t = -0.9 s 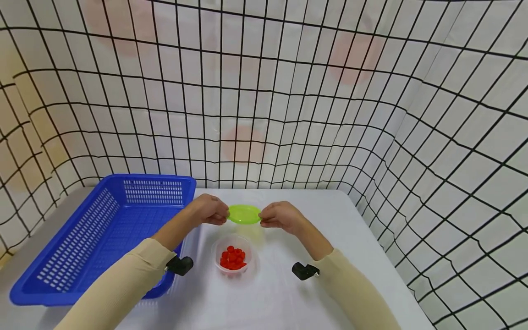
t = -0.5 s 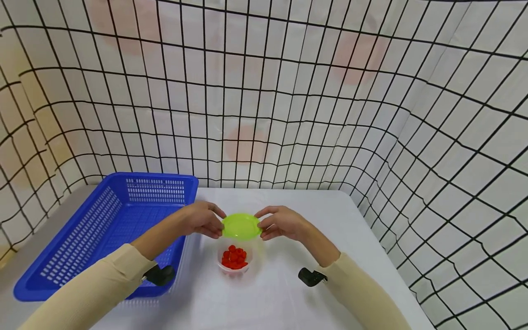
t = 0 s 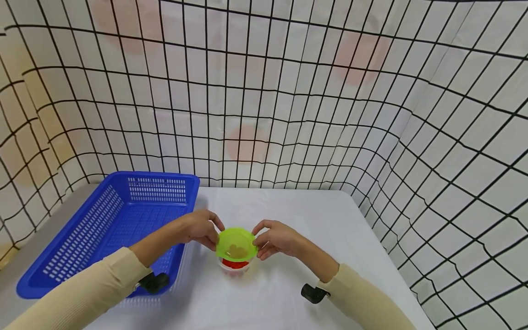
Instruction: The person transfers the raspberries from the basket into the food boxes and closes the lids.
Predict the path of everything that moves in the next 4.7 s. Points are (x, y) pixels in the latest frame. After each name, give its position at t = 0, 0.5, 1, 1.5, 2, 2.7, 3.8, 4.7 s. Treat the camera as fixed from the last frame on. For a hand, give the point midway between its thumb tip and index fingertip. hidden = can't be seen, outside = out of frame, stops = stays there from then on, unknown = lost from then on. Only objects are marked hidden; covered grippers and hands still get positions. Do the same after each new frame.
left hand: (226, 236) (228, 233) (226, 242) (229, 248) (229, 250) (229, 251) (231, 248) (234, 248)
right hand: (256, 237) (256, 241) (256, 241) (256, 242) (256, 242) (257, 248) (244, 247) (246, 244)

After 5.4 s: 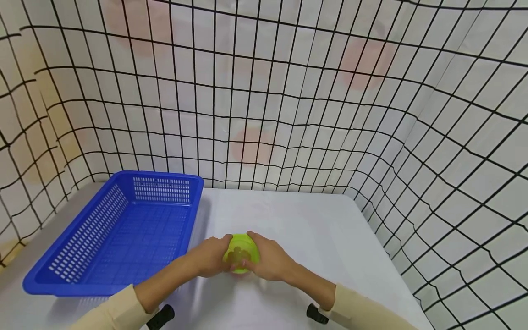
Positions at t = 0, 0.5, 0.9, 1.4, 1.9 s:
left hand: (237, 253) (232, 243) (233, 242) (231, 250) unknown

